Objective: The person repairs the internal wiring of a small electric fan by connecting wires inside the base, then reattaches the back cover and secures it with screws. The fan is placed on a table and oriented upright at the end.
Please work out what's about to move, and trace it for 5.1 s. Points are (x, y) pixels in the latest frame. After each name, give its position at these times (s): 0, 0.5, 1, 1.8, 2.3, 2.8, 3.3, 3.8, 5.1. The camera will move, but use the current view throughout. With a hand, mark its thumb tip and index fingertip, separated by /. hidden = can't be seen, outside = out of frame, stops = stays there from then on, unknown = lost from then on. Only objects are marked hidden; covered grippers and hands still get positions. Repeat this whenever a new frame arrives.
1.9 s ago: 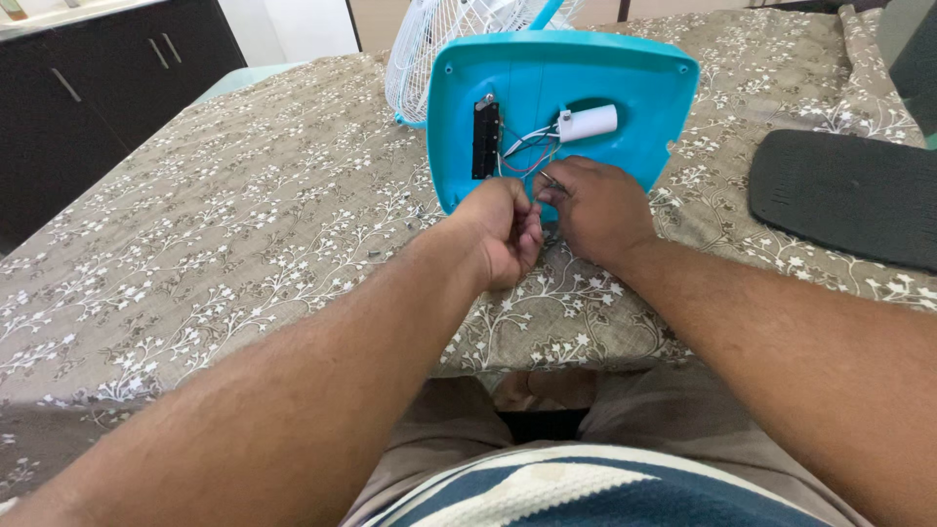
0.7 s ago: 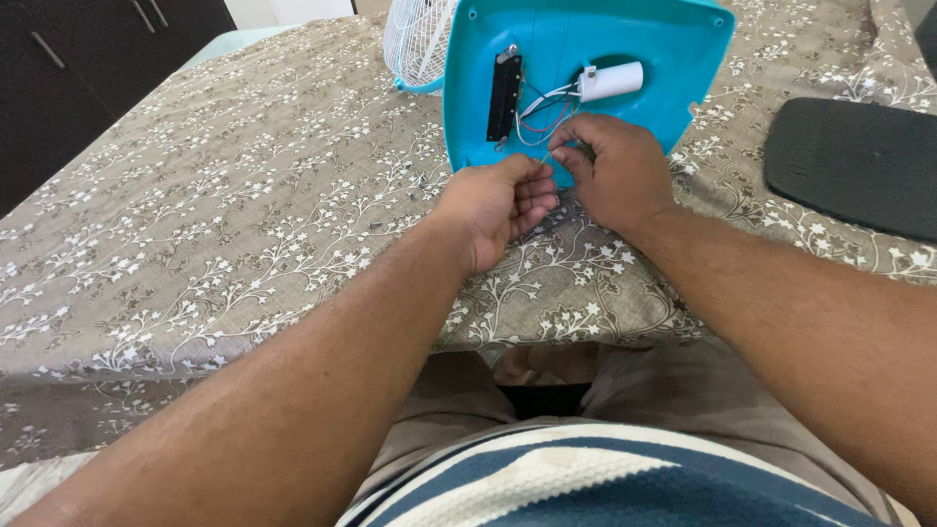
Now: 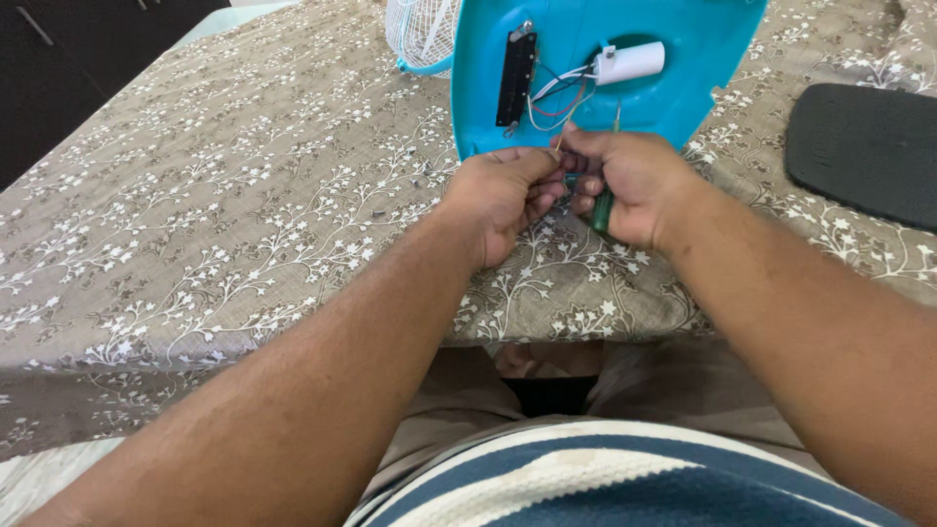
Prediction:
green-handled screwdriver: (606, 195) (606, 192) (610, 187) (614, 175) (608, 192) (597, 198) (600, 199) (602, 197) (591, 147)
left hand: (556, 155)/(559, 160) (565, 160)/(560, 166) (571, 168)/(566, 160) (562, 159)/(567, 165) (568, 148)/(573, 166) (589, 129)/(587, 181) (571, 159)/(573, 174) stops
right hand: (570, 127)/(565, 148) (573, 137)/(567, 145) (579, 135)/(568, 142) (585, 125)/(574, 139) (578, 128)/(582, 144) (572, 143)/(578, 143) (577, 133)/(569, 148) (575, 132)/(572, 149) (567, 151)/(563, 160)

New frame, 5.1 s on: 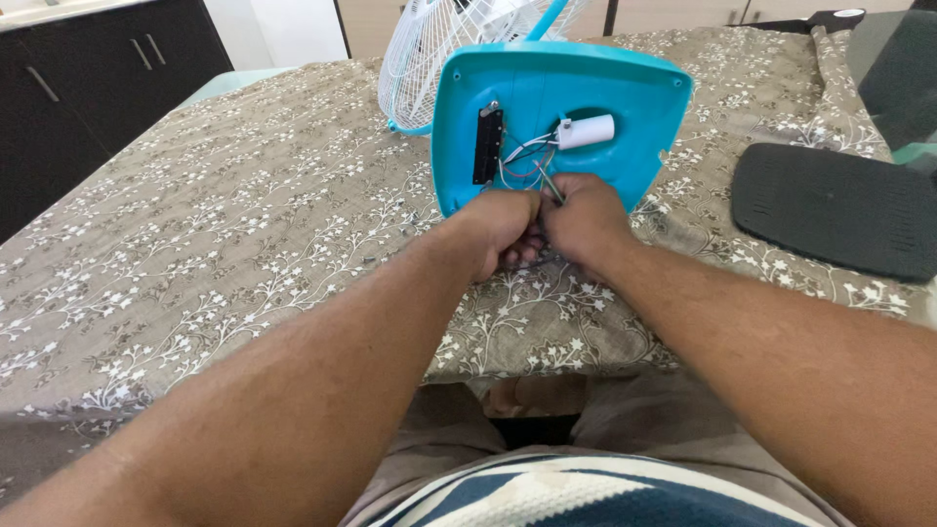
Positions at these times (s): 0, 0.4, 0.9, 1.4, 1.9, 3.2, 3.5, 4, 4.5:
green-handled screwdriver: (559, 198) (555, 199) (556, 189) (560, 182) (570, 190) (574, 186) (593, 168) (612, 167) hidden
thin yellow wire: (546, 167) (546, 166) (543, 166) (544, 168) (545, 169) (547, 172) (546, 184) stops
left hand: (548, 208)/(541, 225) (551, 216)/(546, 228) (540, 215)/(537, 223) (535, 217)/(538, 219) (526, 212)/(535, 220) (548, 227)/(551, 232) (539, 215)/(549, 225) (541, 217)/(549, 225) (546, 225)/(549, 231)
right hand: (538, 201)/(536, 209) (542, 211)/(538, 214) (535, 202)/(533, 207) (524, 188)/(537, 202) (537, 182)/(546, 203) (542, 180)/(546, 202) (576, 159)/(566, 192) (604, 171)/(620, 139) (603, 235)/(622, 217)

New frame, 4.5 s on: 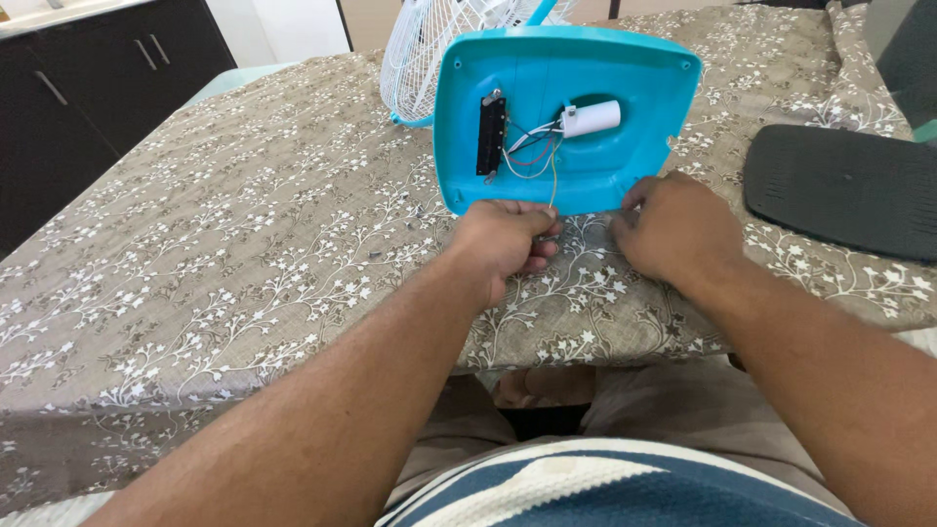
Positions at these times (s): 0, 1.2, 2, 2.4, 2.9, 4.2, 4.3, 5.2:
thin yellow wire: (555, 174) (564, 168) (554, 164) (553, 161) (545, 161) (539, 160) (540, 161) (550, 155)
left hand: (553, 215)/(556, 220) (563, 218)/(563, 217) (551, 184)/(553, 198) (553, 187)/(557, 202) (555, 187)/(551, 198) (551, 184)/(549, 202) (550, 187)/(549, 196) (552, 174)/(559, 192)
right hand: (612, 223)/(631, 205) (567, 203)/(562, 203) (555, 209)/(549, 211) (554, 203)/(549, 220) (561, 198)/(559, 219) (557, 192)/(561, 191) (554, 190)/(558, 192) (562, 189)/(565, 193)

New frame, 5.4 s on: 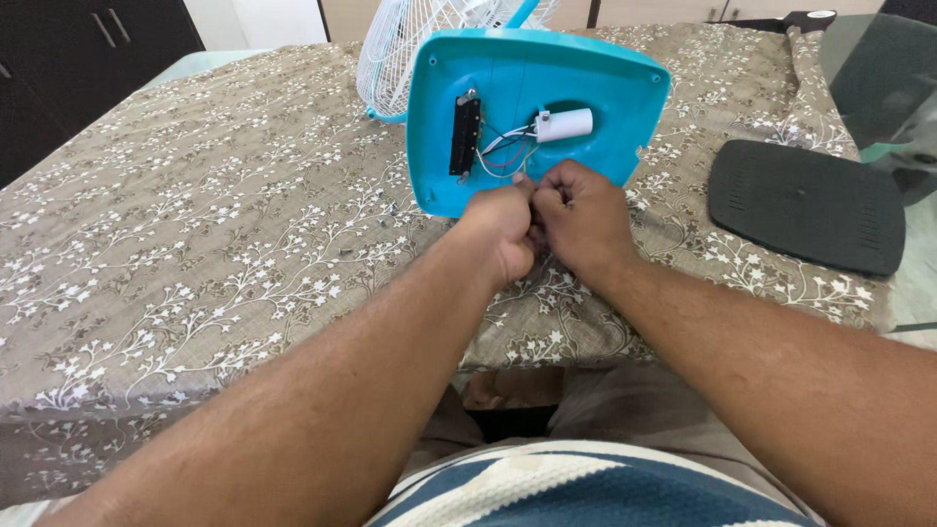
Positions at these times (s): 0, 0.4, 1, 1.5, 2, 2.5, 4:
right hand: (541, 189)/(542, 197) (541, 191)/(550, 196) (549, 188)/(553, 196) (544, 189)/(548, 201) (534, 187)/(554, 202) (550, 190)/(557, 196) (561, 182)/(557, 192)

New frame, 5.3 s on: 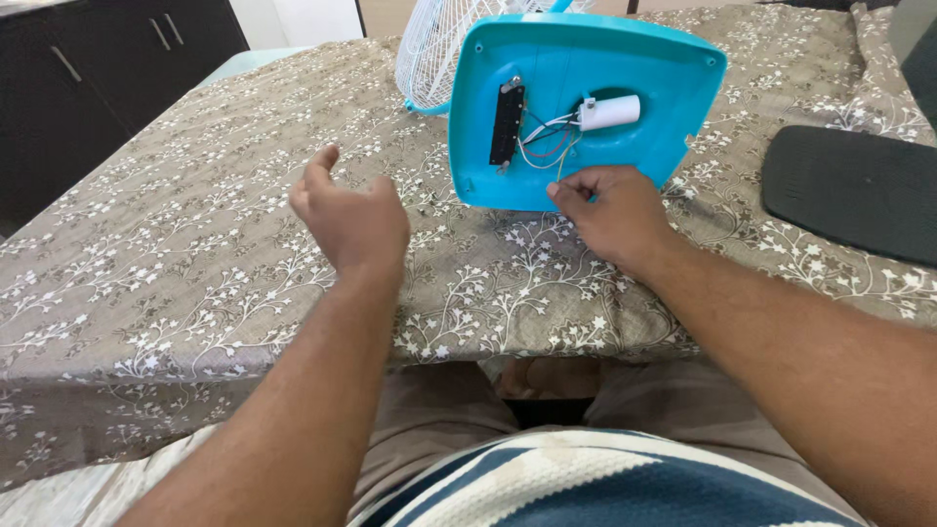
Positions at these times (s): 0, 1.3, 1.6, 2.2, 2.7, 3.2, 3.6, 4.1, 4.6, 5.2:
thin yellow wire: (562, 161) (572, 168) (576, 155) (573, 148) (566, 150) (526, 140) (522, 144) (524, 163) (522, 175) (519, 184)
left hand: (374, 191)/(331, 155) (556, 196)/(558, 208) (553, 195)/(558, 205) (533, 189)/(502, 182) (464, 183)/(415, 142) (463, 190)/(444, 152) (460, 190)/(444, 154) (482, 181)/(457, 154) (516, 198)/(511, 173) (512, 193)/(509, 192)
right hand: (551, 193)/(565, 202) (580, 188)/(577, 151) (563, 194)/(562, 184) (565, 186)/(571, 175) (573, 161)/(578, 157) (528, 143)/(531, 133) (527, 149)/(537, 137) (531, 169)/(545, 154) (529, 184)/(540, 163) (529, 187)/(535, 166)

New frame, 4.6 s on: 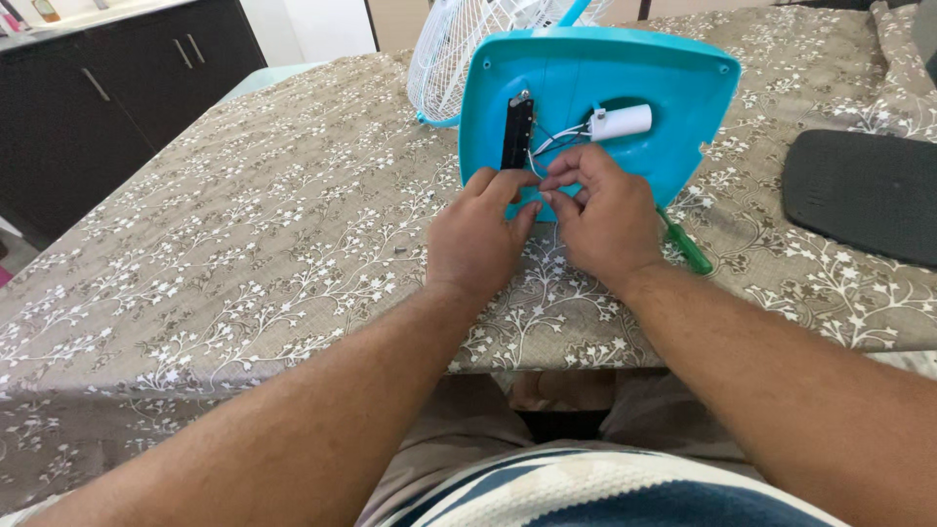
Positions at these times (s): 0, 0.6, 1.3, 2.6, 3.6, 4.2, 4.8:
thin yellow wire: (540, 184) (537, 193) (539, 192) (537, 193) (538, 196) (545, 157) (540, 146)
left hand: (534, 208)/(529, 183) (530, 202)/(527, 202) (534, 200)/(526, 195) (531, 198)/(525, 201) (530, 196)/(522, 203) (498, 187)/(453, 156) (504, 197)/(451, 147)
right hand: (548, 194)/(558, 173) (547, 197)/(553, 175) (547, 195)/(556, 172) (547, 198)/(558, 175) (549, 198)/(559, 175) (553, 161)/(577, 140) (550, 146)/(577, 135)

